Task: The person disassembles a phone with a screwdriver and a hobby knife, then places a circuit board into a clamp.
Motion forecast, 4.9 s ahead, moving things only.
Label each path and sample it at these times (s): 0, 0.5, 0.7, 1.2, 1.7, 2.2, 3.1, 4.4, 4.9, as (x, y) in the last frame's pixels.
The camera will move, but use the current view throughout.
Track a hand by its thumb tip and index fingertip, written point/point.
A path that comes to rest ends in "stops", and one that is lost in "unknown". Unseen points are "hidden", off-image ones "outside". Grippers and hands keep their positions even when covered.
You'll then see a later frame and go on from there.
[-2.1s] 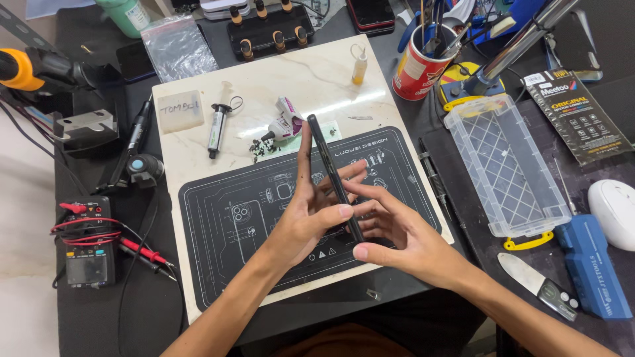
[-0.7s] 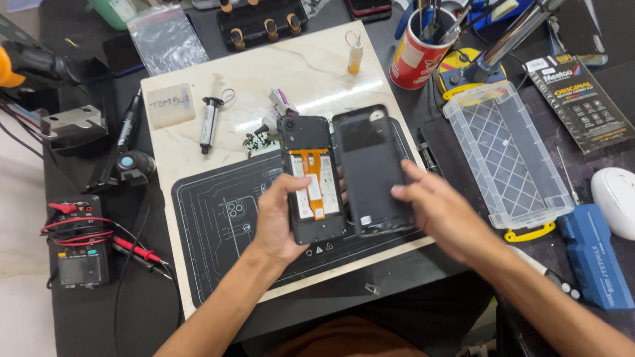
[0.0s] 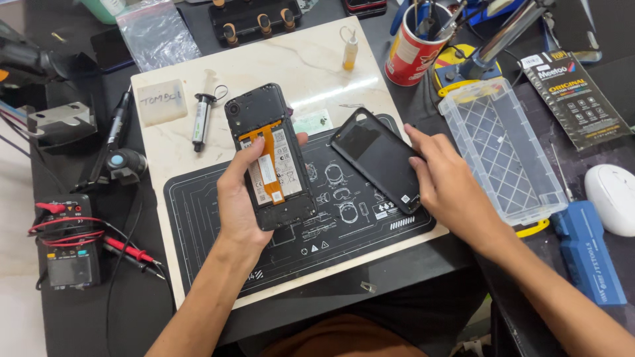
black phone body with battery and orange flex cable: (270, 157) (252, 151) (257, 152) (258, 154) (260, 157) (261, 157) (253, 155) (237, 153) (238, 153)
left hand: (258, 141)/(284, 125) (236, 136)/(265, 117) (244, 136)/(270, 120) (247, 139)/(270, 122) (250, 144)/(274, 123) (251, 141)/(273, 126) (243, 141)/(264, 121) (227, 138)/(248, 116) (231, 139)/(251, 116)
right hand: (410, 160)/(406, 124) (341, 303)/(333, 261) (345, 275)/(335, 231) (348, 274)/(337, 213) (340, 258)/(337, 194) (329, 264)/(325, 205) (316, 241)/(326, 174) (319, 235)/(332, 177) (312, 239)/(324, 180)

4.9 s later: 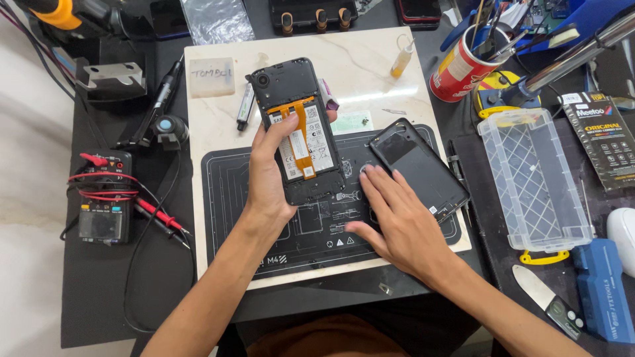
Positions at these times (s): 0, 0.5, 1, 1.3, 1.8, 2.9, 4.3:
left hand: (295, 116)/(314, 98) (295, 117)/(314, 100) (295, 117)/(316, 100) (295, 116)/(315, 97) (291, 116)/(308, 98) (291, 117)/(309, 101) (282, 114)/(293, 98)
right hand: (345, 229)/(365, 173) (341, 242)/(351, 190) (347, 253)/(354, 190) (353, 231)/(359, 175) (359, 220)/(362, 172) (362, 208)/(357, 182) (361, 162)/(361, 152)

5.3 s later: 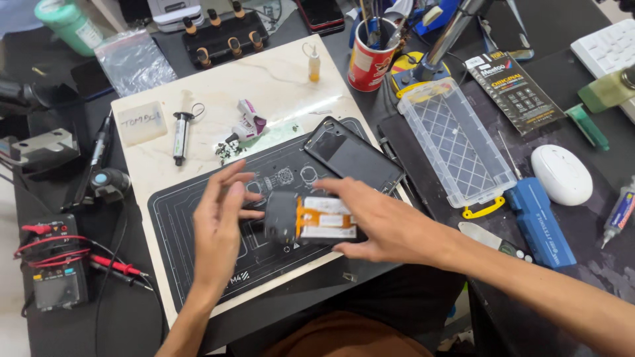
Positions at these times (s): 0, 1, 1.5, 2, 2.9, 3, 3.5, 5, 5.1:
black precision screwdriver: (391, 155) (383, 150) (360, 145) (273, 203) (268, 220) (271, 211) (252, 212) (260, 213) (264, 213)
left hand: (238, 184)/(246, 162) (289, 179)/(299, 169) (259, 182)/(270, 169) (257, 231)/(264, 209) (254, 237)/(272, 217) (257, 232)/(269, 206) (262, 235)/(270, 211) (270, 256)/(274, 212) (255, 245)/(269, 211)
right hand: (340, 252)/(319, 185) (374, 136)/(378, 131) (365, 121)/(373, 108) (250, 222)/(252, 194) (251, 236)/(256, 216) (257, 222)/(256, 207) (259, 232)/(255, 215) (260, 228)/(264, 213) (269, 225)/(265, 214)

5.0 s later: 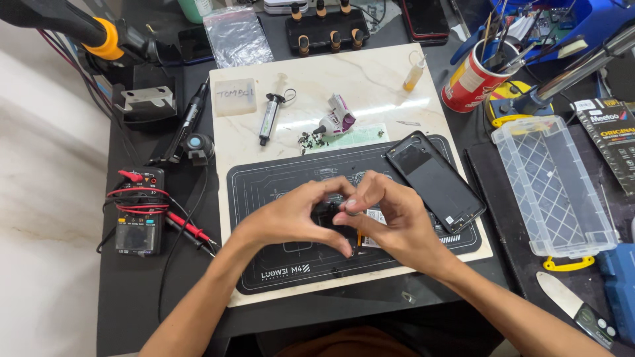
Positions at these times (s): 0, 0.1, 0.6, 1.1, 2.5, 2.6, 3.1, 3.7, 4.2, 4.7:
black precision screwdriver: (333, 209) (338, 211) (344, 206) (335, 211) (419, 151) (459, 133) (504, 125) (483, 150) (466, 196) (458, 195)
left hand: (347, 253)/(356, 213) (343, 239)/(356, 210) (340, 237)/(329, 218) (341, 241)/(352, 211) (349, 205)/(340, 204) (351, 191)/(341, 196) (414, 186)/(411, 177) (413, 194)/(409, 187) (400, 226)/(415, 208) (400, 227)/(419, 208)
right hand: (343, 224)/(351, 211) (352, 223)/(354, 213) (359, 218)/(359, 205) (345, 237)/(352, 219) (415, 168)/(447, 125) (453, 147)/(500, 102) (490, 147)/(517, 98) (479, 160)/(513, 116) (458, 208)/(493, 188) (452, 208)/(481, 184)

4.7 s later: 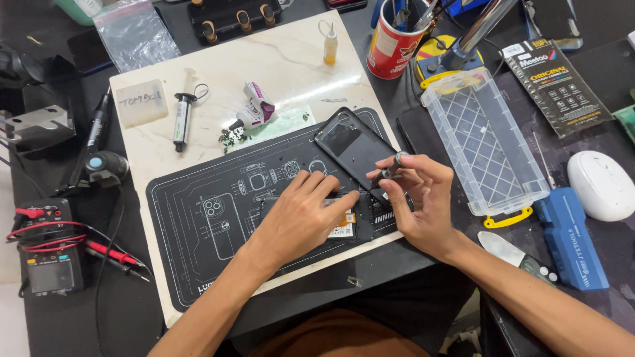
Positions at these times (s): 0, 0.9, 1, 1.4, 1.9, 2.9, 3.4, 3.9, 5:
black precision screwdriver: (387, 174) (370, 184) (374, 182) (376, 178) (378, 179) (377, 186) (382, 180) stops
left hand: (338, 215)/(353, 193) (344, 217)/(355, 196) (344, 218)/(356, 195) (344, 217)/(355, 195) (344, 217)/(355, 194) (343, 215)/(355, 194) (341, 215)/(356, 194) (340, 214)/(355, 193) (355, 218)/(357, 195)
right hand: (385, 187)/(405, 160) (378, 188)/(380, 178) (378, 187)/(382, 175) (383, 189)/(388, 176) (385, 183)/(389, 172) (378, 195)/(392, 182) (382, 184)/(395, 168) (382, 192)/(396, 173) (394, 187)/(406, 171)

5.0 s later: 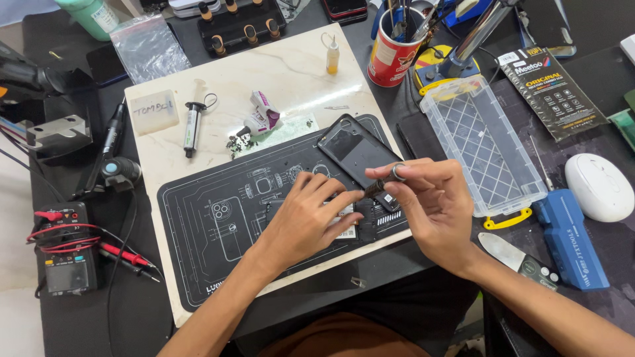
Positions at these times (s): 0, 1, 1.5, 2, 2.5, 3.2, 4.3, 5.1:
black precision screwdriver: (381, 183) (390, 173) (385, 181) (402, 170) (385, 190) (366, 201) (362, 206) (367, 204)
left hand: (357, 220)/(358, 197) (355, 212)/(350, 204) (356, 210)/(350, 203) (359, 174)/(354, 167) (361, 182)/(357, 178) (369, 223)/(362, 212) (375, 226)/(372, 199) (370, 230)/(361, 194)
right hand: (394, 188)/(405, 172) (398, 173)/(409, 156) (400, 182)/(415, 164) (412, 172)/(430, 155) (387, 202)/(399, 185) (370, 209)/(375, 201) (374, 215)/(373, 201) (367, 217)/(381, 202)

